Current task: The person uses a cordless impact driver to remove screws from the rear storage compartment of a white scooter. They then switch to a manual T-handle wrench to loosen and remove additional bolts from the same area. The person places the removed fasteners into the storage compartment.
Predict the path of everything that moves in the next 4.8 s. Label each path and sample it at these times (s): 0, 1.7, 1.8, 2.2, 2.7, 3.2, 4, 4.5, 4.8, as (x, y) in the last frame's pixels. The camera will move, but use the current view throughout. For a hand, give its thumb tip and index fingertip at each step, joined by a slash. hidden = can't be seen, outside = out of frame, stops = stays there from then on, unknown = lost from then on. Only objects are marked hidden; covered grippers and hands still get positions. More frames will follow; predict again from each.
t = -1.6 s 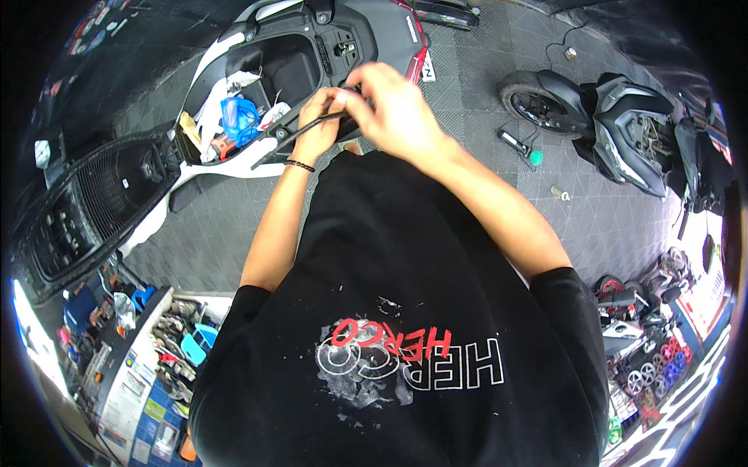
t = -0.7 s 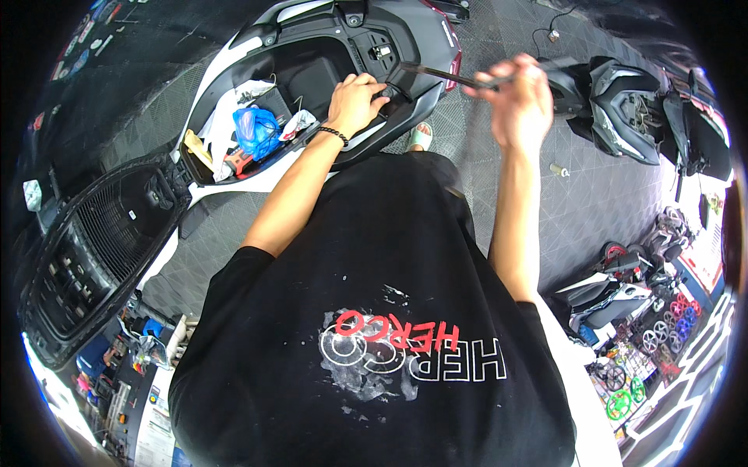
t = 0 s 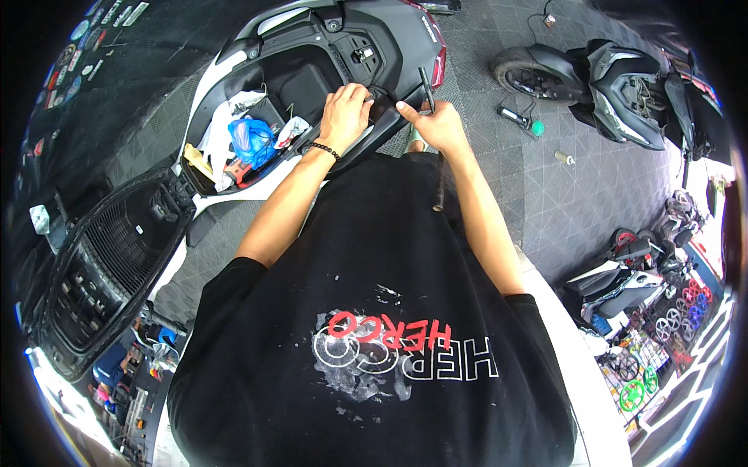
black T-handle wrench: (435, 131) (497, 218) (500, 218) (525, 199) (511, 170) (499, 180) (494, 173) (467, 177) (464, 190)
black scooter grab rail: (379, 128) (425, 184) (428, 188) (452, 172) (424, 155) (416, 159) (415, 147) (372, 161) (300, 158)
small metal bolt: hidden (357, 89) (353, 89) (320, 106) (271, 150) (278, 149) (288, 147) hidden hidden
left hand: (371, 104)/(366, 98) (347, 95)/(353, 83) (345, 95)/(352, 82) (310, 118)/(320, 96) (255, 157)/(272, 140) (253, 166)/(260, 159) (318, 143)/(301, 142) (396, 179)/(369, 160) (307, 181)/(273, 182)
right hand: (402, 109)/(423, 114) (509, 171)/(503, 181) (519, 173)/(510, 178) (548, 156)/(531, 149) (529, 119)/(520, 127) (518, 124)/(510, 135) (520, 119)/(512, 126) (479, 117)/(474, 125) (468, 127)/(444, 130)

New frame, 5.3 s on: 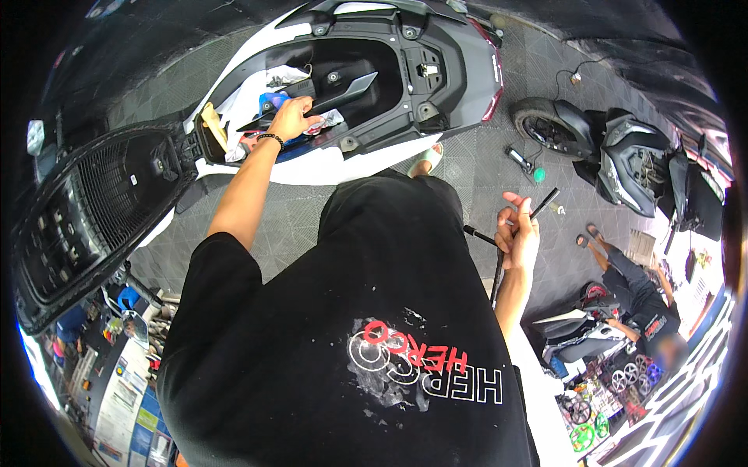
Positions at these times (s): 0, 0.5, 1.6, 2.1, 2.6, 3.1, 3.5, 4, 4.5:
black T-handle wrench: (501, 245) (501, 251) (525, 242) (530, 237) (530, 234) stops
black scooter grab rail: (321, 106) (326, 106) (340, 112) stops
left hand: (321, 120)/(302, 113) (325, 112)/(315, 110) (418, 112)/(413, 105) (420, 115)/(416, 107) (418, 110)/(413, 102) (417, 110)/(409, 105) (417, 110)/(412, 105) (417, 109)/(404, 105) (418, 113)/(408, 110)
right hand: (530, 199)/(507, 196) (529, 206)/(506, 203) (547, 201)/(525, 198) (550, 193)/(527, 192) unknown

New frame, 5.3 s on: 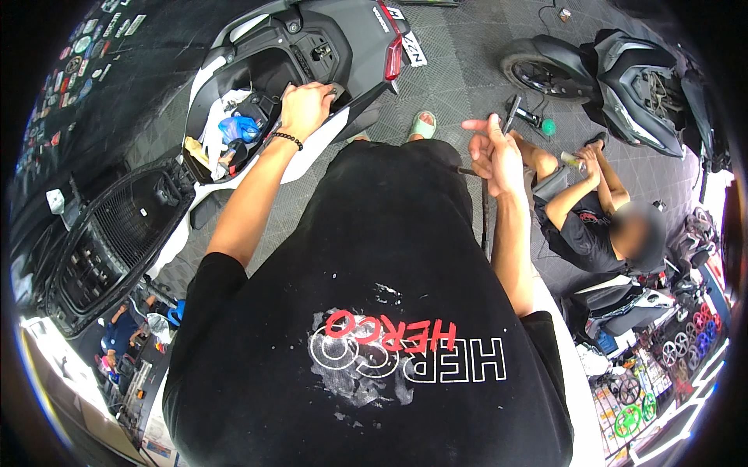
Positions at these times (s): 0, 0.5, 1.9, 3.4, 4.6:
black T-handle wrench: (485, 177) (482, 181) (482, 182) (503, 163) (446, 228)
black scooter grab rail: (245, 18) (245, 18) (245, 18) (245, 18) (258, 75)
left hand: (329, 96)/(330, 90) (331, 92)/(326, 89) (332, 90)/(329, 87) (309, 61)/(292, 50) (231, 105)/(231, 85)
right hand: (497, 115)/(465, 126) (497, 121)/(464, 132) (497, 122)/(464, 132) (500, 113)/(478, 125) (447, 208)/(430, 217)

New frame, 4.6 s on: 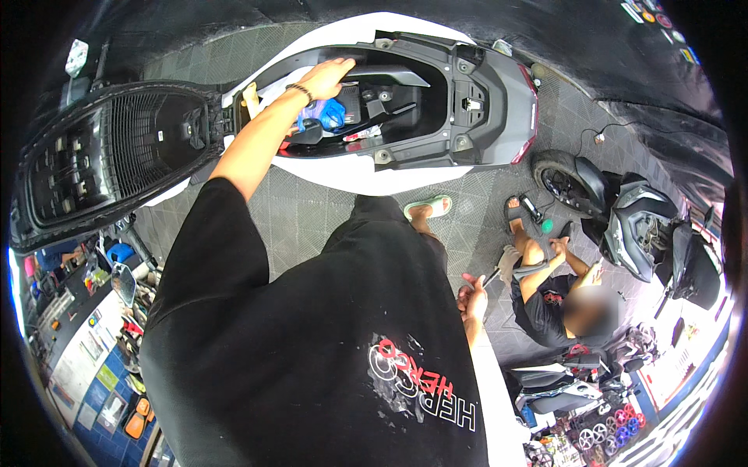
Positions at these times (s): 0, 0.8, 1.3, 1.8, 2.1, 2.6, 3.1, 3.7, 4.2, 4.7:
black T-handle wrench: (477, 291) (475, 286) (483, 258) (476, 263) (482, 271) (495, 296) (414, 283) (276, 254) (202, 248) (189, 219)
black hinged scooter seat: (115, 158) (115, 158) (107, 151) (99, 145) (284, 68) (342, 88) (335, 90) stops
right hand: (484, 276)/(464, 277) (476, 271)/(457, 277) (483, 240)/(468, 251) (478, 241)/(464, 250) (484, 259)/(468, 265) (498, 288)/(482, 292) (504, 238)/(495, 252) (270, 263)/(288, 262) (206, 269)/(206, 264) (189, 223)/(191, 215)

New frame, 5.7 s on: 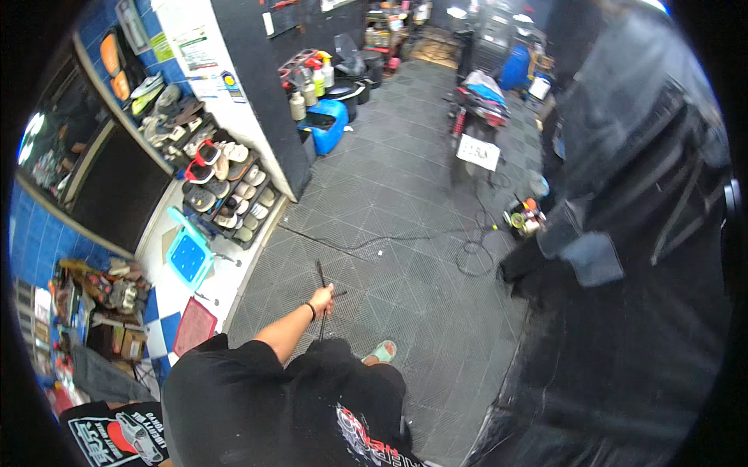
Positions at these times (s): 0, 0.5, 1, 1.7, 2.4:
black T-handle wrench: (326, 298) (359, 197) (369, 73) (316, 19) (277, 18)
left hand: (331, 283)/(334, 294) (356, 190)/(358, 199) (363, 69)/(369, 74) (318, 23)/(322, 24) (284, 19)/(281, 24)
right hand: (402, 407)/(395, 408) (486, 272)/(481, 274) (455, 154)/(454, 156) (435, 65)/(434, 68) (408, 63)/(408, 66)

